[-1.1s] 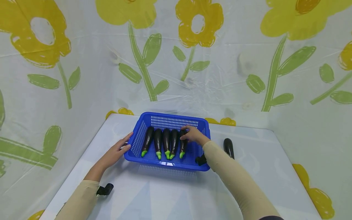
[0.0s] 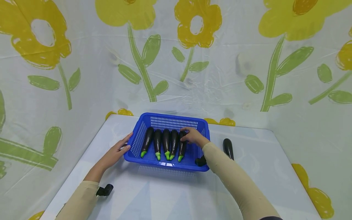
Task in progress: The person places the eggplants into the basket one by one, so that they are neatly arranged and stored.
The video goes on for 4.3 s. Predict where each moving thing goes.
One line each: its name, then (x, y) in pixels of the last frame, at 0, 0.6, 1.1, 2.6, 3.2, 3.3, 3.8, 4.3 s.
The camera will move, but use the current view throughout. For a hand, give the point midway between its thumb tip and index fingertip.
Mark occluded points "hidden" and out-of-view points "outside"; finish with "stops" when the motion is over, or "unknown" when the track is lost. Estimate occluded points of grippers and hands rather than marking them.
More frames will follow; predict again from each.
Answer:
right hand: (180, 135) (180, 132) (183, 130) (198, 126) (205, 126) (206, 126) (214, 128) (218, 132)

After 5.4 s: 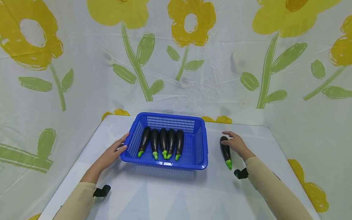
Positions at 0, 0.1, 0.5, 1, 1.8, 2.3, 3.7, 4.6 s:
dark purple eggplant: (226, 152) (226, 152) (226, 152) (226, 152) (226, 152) (225, 151) (219, 143) (215, 138)
right hand: (222, 138) (222, 139) (223, 141) (222, 143) (223, 144) (222, 142) (216, 133) (212, 128)

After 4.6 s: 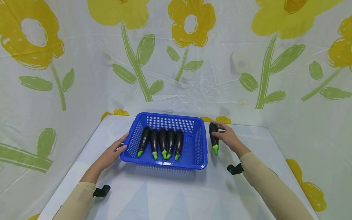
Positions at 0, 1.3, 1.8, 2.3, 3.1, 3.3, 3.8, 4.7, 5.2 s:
dark purple eggplant: (214, 137) (196, 133) (189, 136) (187, 139) (187, 137) (188, 139) (187, 142) (187, 146) (186, 147)
right hand: (212, 128) (195, 123) (187, 126) (185, 128) (184, 128) (184, 130) (184, 133) (184, 137) (184, 136)

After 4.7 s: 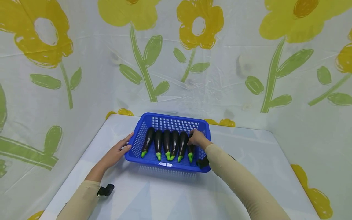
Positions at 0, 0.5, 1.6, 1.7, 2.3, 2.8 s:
right hand: (189, 138) (189, 138) (187, 136) (188, 135) (191, 133) (197, 131)

